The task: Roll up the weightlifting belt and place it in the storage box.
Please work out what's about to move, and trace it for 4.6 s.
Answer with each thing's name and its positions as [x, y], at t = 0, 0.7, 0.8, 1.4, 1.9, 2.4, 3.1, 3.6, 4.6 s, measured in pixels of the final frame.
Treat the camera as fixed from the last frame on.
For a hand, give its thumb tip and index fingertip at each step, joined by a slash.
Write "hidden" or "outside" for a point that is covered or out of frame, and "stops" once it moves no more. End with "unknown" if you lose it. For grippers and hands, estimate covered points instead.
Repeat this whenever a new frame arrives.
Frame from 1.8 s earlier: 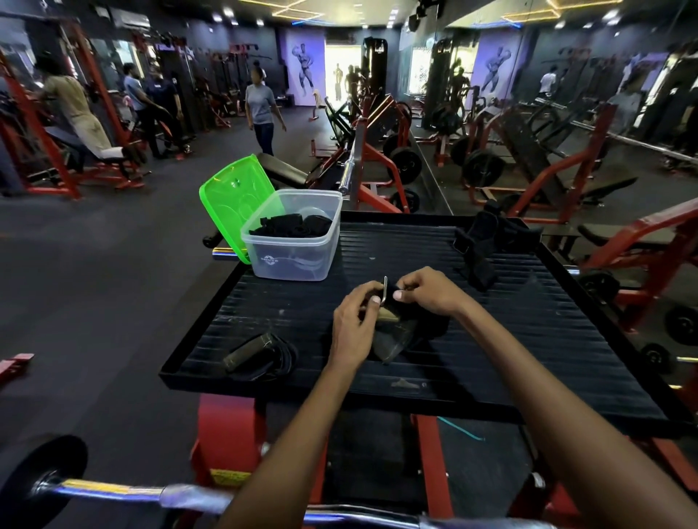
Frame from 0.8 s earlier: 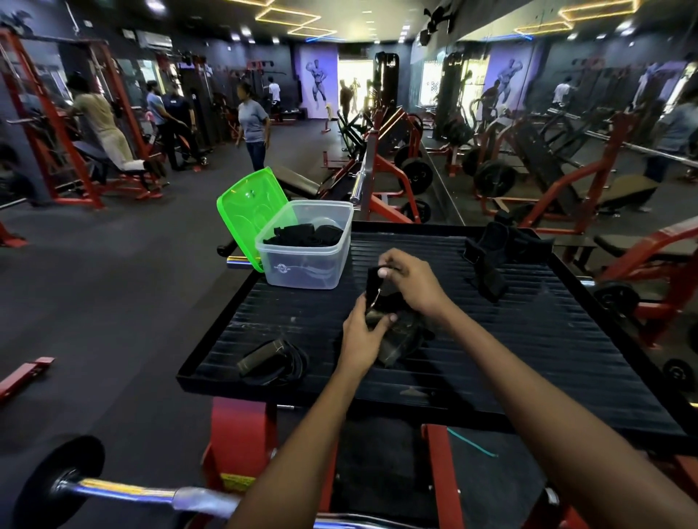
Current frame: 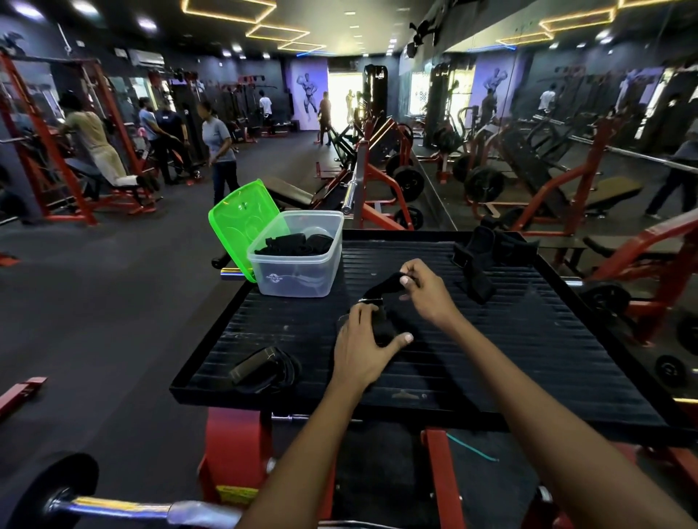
olive and black lifting strap: [382, 319] [385, 324] [385, 324] [382, 325] [385, 313] [377, 325] [382, 323] [383, 326] [324, 346]
left hand: [409, 334]/[377, 311] [395, 363]/[376, 299] [400, 362]/[378, 294] [389, 354]/[365, 312] [393, 320]/[361, 324] [372, 293]/[379, 319] [367, 295]/[388, 321] [366, 303]/[389, 323] [268, 392]/[236, 350]
right hand: [405, 276]/[403, 276] [412, 268]/[409, 268] [409, 268]/[405, 268] [441, 253]/[434, 253] [425, 271]/[418, 274] [420, 284]/[417, 294] [412, 316]/[416, 313] [410, 307]/[410, 312] [310, 375]/[322, 332]

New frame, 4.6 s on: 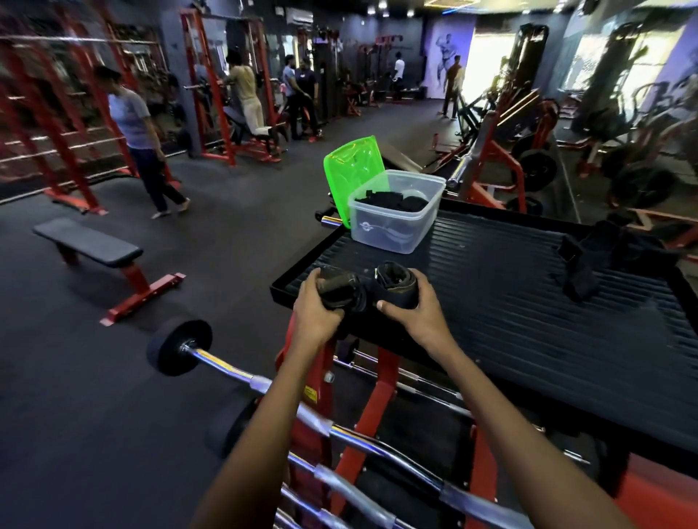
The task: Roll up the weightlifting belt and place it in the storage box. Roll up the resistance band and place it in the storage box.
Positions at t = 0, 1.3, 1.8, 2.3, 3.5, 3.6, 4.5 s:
olive and black lifting strap: [395, 286] [428, 158] [428, 179] [423, 192] stops
rolled olive and black lifting strap: [340, 289] [393, 157] [406, 177] [406, 187] [397, 188] stops
left hand: [340, 311]/[322, 272] [393, 157]/[386, 150] [396, 177]/[401, 158] [395, 176]/[402, 168] [395, 193]/[389, 187] [392, 204]/[385, 200] [426, 265]/[434, 264]
right hand: [377, 307]/[396, 275] [417, 174]/[430, 144] [425, 189]/[428, 166] [427, 194]/[428, 179] [414, 203]/[416, 194] [413, 207]/[416, 200] [456, 261]/[459, 260]

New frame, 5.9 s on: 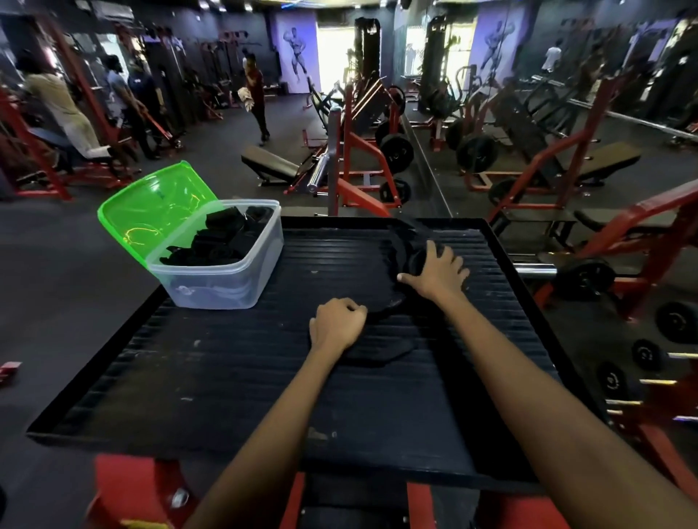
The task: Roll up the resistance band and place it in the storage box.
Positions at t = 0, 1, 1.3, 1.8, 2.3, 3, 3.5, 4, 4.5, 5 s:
black padded strap with label: [380, 322] [372, 326] [350, 341] [308, 368] [313, 309] [301, 283] [248, 261] [230, 271] [270, 328] [291, 333]
black padded strap: [414, 256] [408, 254] [397, 287] [394, 396] [391, 388] stops
left hand: [360, 304]/[365, 310] [340, 299]/[341, 290] [315, 307]/[322, 293] [262, 338]/[268, 322] [272, 357]/[264, 364] [275, 278]/[268, 243] [220, 253]/[222, 261] [199, 267]/[214, 276] [219, 286]/[194, 271] [273, 335]/[260, 351]
right hand: [401, 277]/[427, 248] [393, 260]/[414, 252] [385, 286]/[394, 271] [391, 441]/[383, 371] [330, 295]/[331, 291] [307, 268]/[294, 244] [278, 294]/[273, 285] [294, 303]/[276, 305] [285, 304]/[283, 310] [352, 305]/[343, 303]

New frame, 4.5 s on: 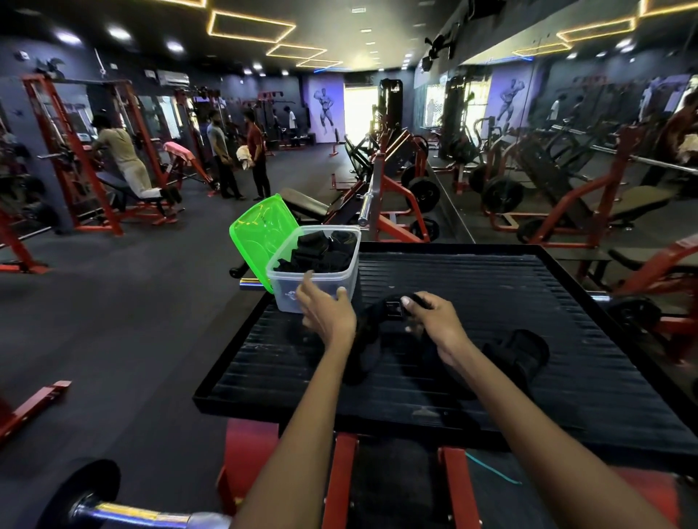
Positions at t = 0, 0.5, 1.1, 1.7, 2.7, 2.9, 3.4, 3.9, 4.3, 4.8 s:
black padded strap with label: [373, 327] [388, 334] [385, 340] [381, 332] [354, 326] [364, 324] [381, 331] [374, 341] [381, 340] [387, 339]
left hand: [342, 286]/[320, 274] [391, 326]/[383, 338] [384, 332]/[364, 318] [360, 282]/[357, 282] [324, 326]/[319, 299] [341, 330]/[334, 301] [364, 328]/[368, 312] [365, 315]/[361, 310] [374, 322]/[370, 303] [387, 328]/[382, 302]
right hand: [400, 301]/[399, 306] [448, 307]/[441, 305] [428, 347]/[430, 326] [394, 302]/[402, 314] [428, 311]/[420, 296] [427, 313]/[419, 284] [386, 323]/[382, 307] [389, 318]/[383, 317] [393, 314]/[387, 310] [393, 303]/[396, 303]

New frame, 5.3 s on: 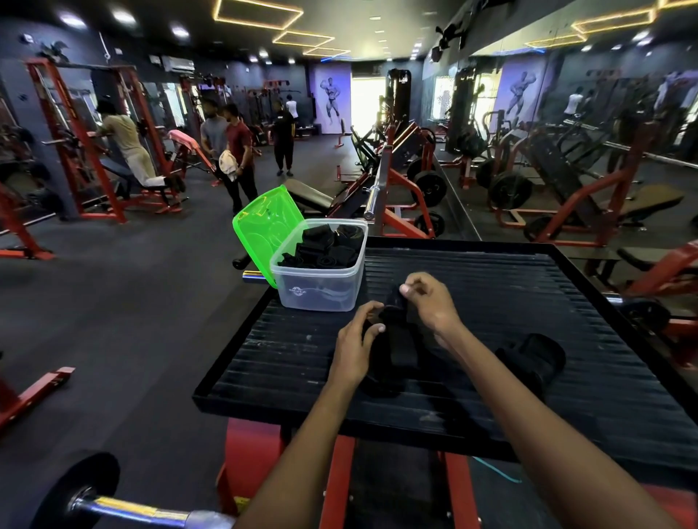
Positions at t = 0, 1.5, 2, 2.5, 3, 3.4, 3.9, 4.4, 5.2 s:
black padded strap with label: [393, 338] [374, 318] [381, 319] [375, 307] [379, 320] [382, 323] [384, 321] [375, 316] [357, 337]
left hand: [380, 326]/[383, 308] [365, 312]/[356, 333] [371, 323]/[370, 322] [362, 301]/[365, 309] [365, 311]/[362, 321] [360, 308]/[364, 314] [355, 294]/[385, 306] [361, 309]/[369, 301] [340, 312]/[353, 310]
right hand: [405, 285]/[408, 285] [422, 280]/[415, 289] [402, 303]/[403, 295] [409, 311]/[400, 305] [410, 301]/[404, 303] [402, 322]/[408, 316] [399, 316]/[419, 326] [439, 307]/[439, 304] [492, 267]/[461, 290]

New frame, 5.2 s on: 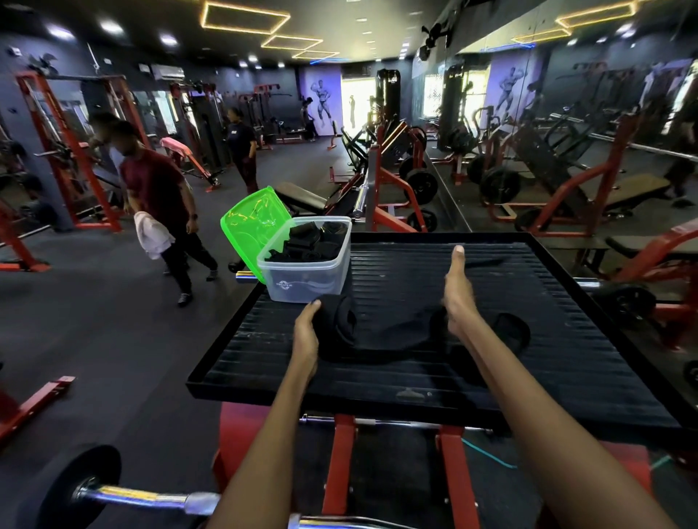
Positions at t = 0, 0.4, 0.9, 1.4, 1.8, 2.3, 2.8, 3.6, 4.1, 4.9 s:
black padded strap with label: [338, 323] [341, 316] [355, 318] [365, 316] [376, 320] [378, 320] [395, 324] [401, 314] [400, 310] [384, 306]
left hand: [322, 301]/[335, 299] [327, 301]/[331, 294] [346, 306]/[348, 298] [351, 302]/[359, 303] [355, 312]/[363, 315] [364, 318]/[365, 323] [287, 298]/[290, 296] [400, 295]/[372, 308] [397, 311]/[398, 291] [381, 327]/[385, 291]
right hand: [458, 252]/[434, 276] [418, 301]/[413, 280] [386, 318]/[370, 310] [370, 308]/[373, 305] [379, 321]/[378, 312] [382, 323]/[383, 316] [406, 330]/[418, 319] [406, 309]/[398, 310] [453, 281]/[455, 282] [398, 319]/[383, 317]

